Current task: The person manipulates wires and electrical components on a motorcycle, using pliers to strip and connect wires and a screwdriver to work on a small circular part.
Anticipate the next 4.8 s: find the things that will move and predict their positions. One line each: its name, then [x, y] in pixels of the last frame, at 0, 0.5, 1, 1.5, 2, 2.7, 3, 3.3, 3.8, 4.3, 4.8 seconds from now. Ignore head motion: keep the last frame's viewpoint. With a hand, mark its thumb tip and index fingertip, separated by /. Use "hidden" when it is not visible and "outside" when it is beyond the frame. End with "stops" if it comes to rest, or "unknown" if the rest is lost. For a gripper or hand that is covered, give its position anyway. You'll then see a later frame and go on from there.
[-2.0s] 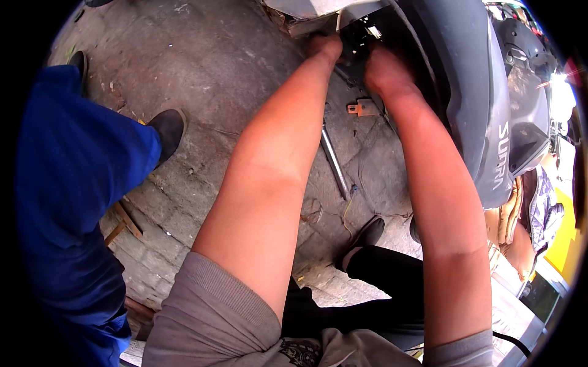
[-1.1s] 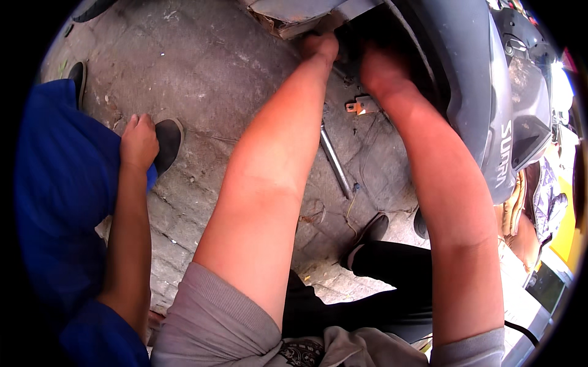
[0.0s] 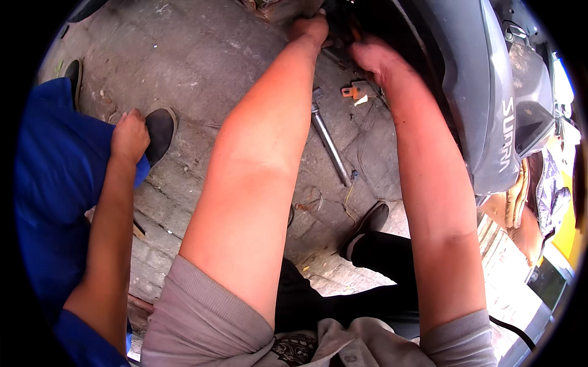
orange-handled pliers: [356, 33] hidden hidden hidden hidden hidden hidden [363, 34] [355, 44] [353, 29] [357, 78]
left hand: [325, 11]/[320, 20] [323, 11]/[319, 17] [324, 10]/[321, 17] [317, 10]/[313, 16] [324, 11]/[320, 18] [350, 15]/[364, 24] [365, 15]/[368, 23] [333, 15]/[335, 27] [314, 11]/[297, 22] [311, 12]/[296, 21] [277, 32]/[280, 39]
right hand: [350, 50]/[344, 46] [369, 37]/[377, 26] [365, 35]/[366, 20] [369, 38]/[363, 22] [359, 51]/[358, 42] [344, 40]/[344, 37] [349, 38]/[352, 39] [351, 41]/[346, 43] [340, 43]/[345, 50] [340, 30]/[345, 30] [344, 81]/[346, 83]

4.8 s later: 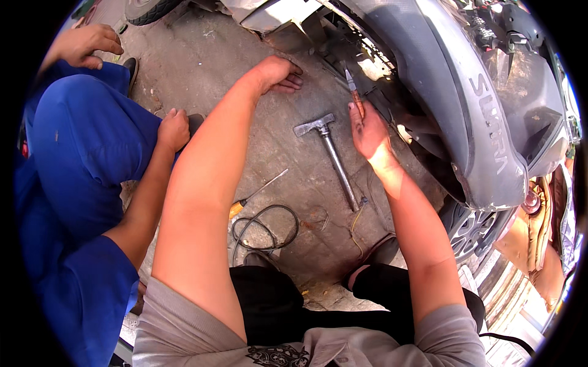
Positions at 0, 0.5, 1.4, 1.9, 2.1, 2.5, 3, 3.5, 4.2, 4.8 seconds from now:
orange-handled pliers: [356, 98] [356, 116] [355, 144] stops
gray SUNRA scooter body panel: [455, 83] [455, 83] [455, 83] [455, 83] [455, 83] [428, 32] [436, 41] [458, 46] [464, 69] [465, 67]
left hand: [297, 62]/[302, 69] [226, 1]/[247, 5] outside/[231, 7] outside outside outside outside outside [226, 2]/[250, 6] outside
right hand: [352, 105]/[357, 108] [337, 115]/[345, 102] [306, 52]/[305, 53] [348, 2]/outside [313, 33]/[302, 27] [373, 8]/outside outside outside outside outside

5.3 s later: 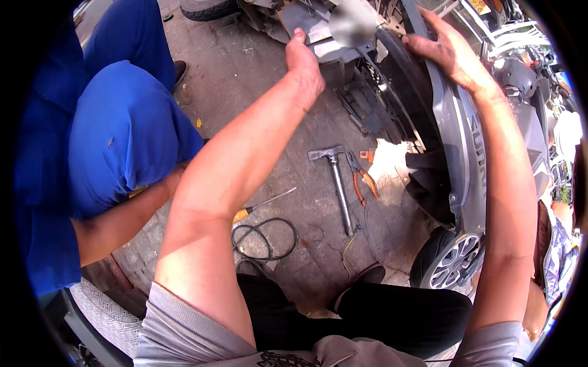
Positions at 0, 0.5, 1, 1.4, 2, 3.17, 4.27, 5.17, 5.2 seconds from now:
orange-handled pliers: [359, 174] [359, 174] [359, 174] [359, 174] [359, 174] [359, 174] [358, 172] [322, 183] [320, 183]
short wire with orange twisted end: [311, 239] [311, 239] [311, 239] [311, 239] [344, 241] [361, 91] [300, 179] [299, 161] [299, 161]
left hand: [298, 27]/[318, 30] [294, 77]/[299, 88] [300, 219]/[292, 212] [321, 224]/[309, 216] [343, 247]/[340, 242] [340, 97]/[357, 112] [296, 182]/[297, 188] [299, 168]/[294, 168] [300, 168]/[295, 168]

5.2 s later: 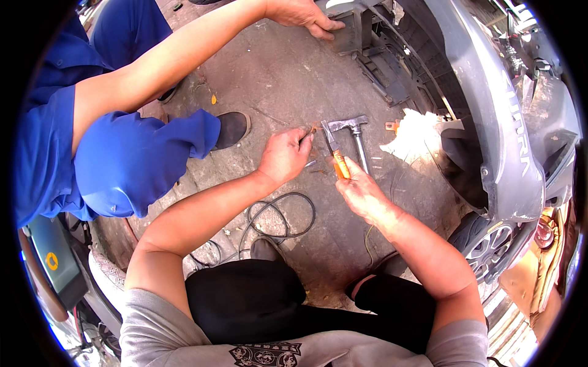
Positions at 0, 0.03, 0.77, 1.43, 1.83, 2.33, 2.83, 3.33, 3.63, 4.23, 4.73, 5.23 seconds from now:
orange-handled pliers: [336, 154] [334, 155] [341, 149] [338, 138] [339, 147] [340, 146] [352, 163] [346, 167] stops
short wire with orange twisted end: [311, 131] [311, 132] [312, 130] [313, 120] [312, 127] [319, 123] [314, 109] [335, 96] [355, 113] [357, 128] hidden hidden
long thin gray wire: [388, 198] [388, 198] [388, 198] [388, 198] [388, 198] [388, 198] [388, 198] [388, 198] [388, 198] [388, 198] [394, 184] [374, 234]
left hand: [311, 139]/[306, 139] [312, 139]/[307, 139] [312, 127]/[313, 149] [317, 130]/[319, 130] [306, 136]/[302, 132] [318, 131]/[316, 131] [311, 111]/[311, 121] [325, 103]/[335, 120] [344, 119]/[347, 132] [351, 134]/[344, 144] [329, 198]/[327, 203] [325, 193]/[323, 199]
right hand: [341, 184]/[331, 164] [339, 182]/[331, 163] [357, 167]/[352, 152] [354, 171]/[339, 149] [353, 177]/[335, 160] [354, 175]/[345, 170] [367, 176]/[357, 170] [353, 126]/[351, 121] [369, 99]/[364, 107] [368, 120]/[366, 131] [396, 210]/[399, 209] [382, 249]/[383, 247]

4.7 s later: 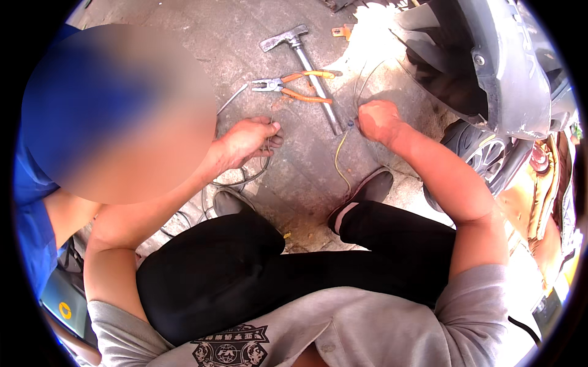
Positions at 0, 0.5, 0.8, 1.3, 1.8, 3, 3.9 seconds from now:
long thin gray wire: [357, 96] [343, 157] [326, 135] [294, 104] [308, 96] hidden hidden
left hand: [280, 126]/[281, 132] [275, 122]/[275, 129] [277, 88]/[268, 73] [260, 50]/[263, 53] [239, 101]/[232, 102] [204, 42]/[198, 25] unknown
right hand: [366, 126]/[369, 124] [355, 174]/[357, 171] [350, 169]/[360, 165] [330, 145]/[342, 149] [341, 120]/[350, 122] [301, 88]/[301, 85] outside

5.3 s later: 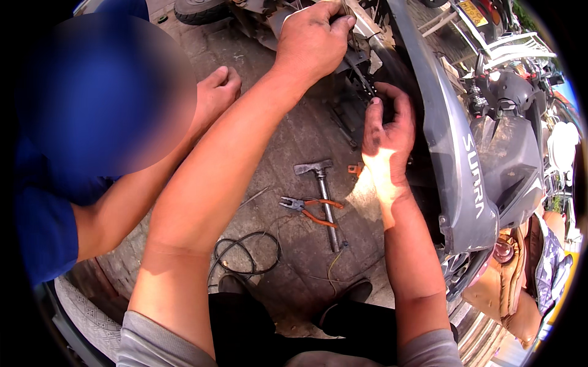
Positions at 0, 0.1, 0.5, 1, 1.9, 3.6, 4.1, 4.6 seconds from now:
coiled black cable: [247, 254] [247, 254] [247, 254] [247, 254] [247, 254] [259, 254] [175, 301] [152, 292]
left hand: [349, 17]/[343, 17] [351, 13]/[343, 12] [364, 48]/[361, 37] [359, 56]/[349, 46] [342, 49]/[335, 47] [254, 265]/[251, 232] [164, 316]/[160, 309] [211, 294]/[202, 290]
right hand: [377, 102]/[378, 91] [376, 102]/[377, 91] [372, 103]/[371, 94] [363, 85]/[376, 71] [373, 64]/[364, 54] unknown

